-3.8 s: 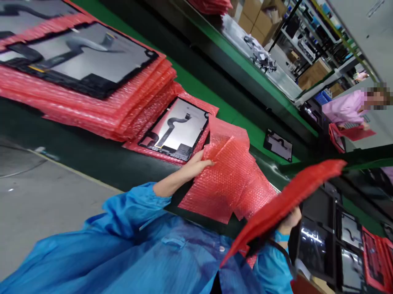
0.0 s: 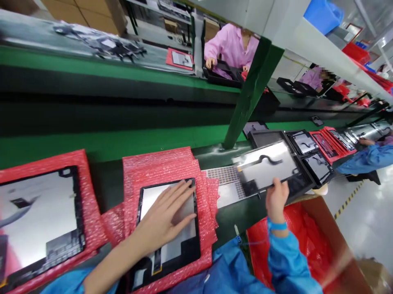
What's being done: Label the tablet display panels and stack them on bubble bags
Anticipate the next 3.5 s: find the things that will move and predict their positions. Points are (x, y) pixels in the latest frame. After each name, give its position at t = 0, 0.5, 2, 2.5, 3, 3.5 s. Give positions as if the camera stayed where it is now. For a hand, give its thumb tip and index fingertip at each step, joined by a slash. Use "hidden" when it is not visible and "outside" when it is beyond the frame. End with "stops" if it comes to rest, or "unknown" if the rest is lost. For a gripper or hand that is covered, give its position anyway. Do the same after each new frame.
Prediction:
tablet display panel with flex cable: (267, 167) (275, 145) stops
black tweezers: (256, 186) (256, 186) (221, 166) (220, 167) (222, 161) (200, 167)
left hand: (193, 214)/(196, 190) (189, 204)/(190, 185) (217, 203)/(211, 188) (216, 202)/(210, 189) (220, 202)/(214, 188) (198, 215)/(191, 198)
right hand: (274, 176)/(275, 178) (282, 148)/(283, 148) (216, 166)/(218, 168) (215, 166)/(218, 168) (221, 158)/(222, 161) (199, 164)/(201, 166)

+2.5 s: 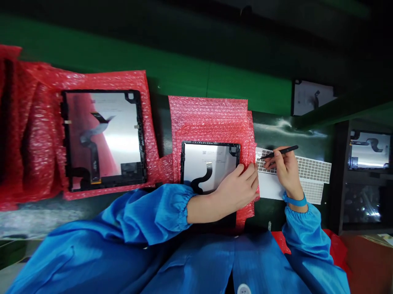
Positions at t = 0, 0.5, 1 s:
black tweezers: (279, 152) (289, 148) (262, 147)
left hand: (259, 190)/(256, 172) (262, 191)/(261, 172) (238, 195)/(236, 175)
right hand: (276, 150)/(275, 151) (293, 146)/(286, 147) (264, 145)/(262, 145)

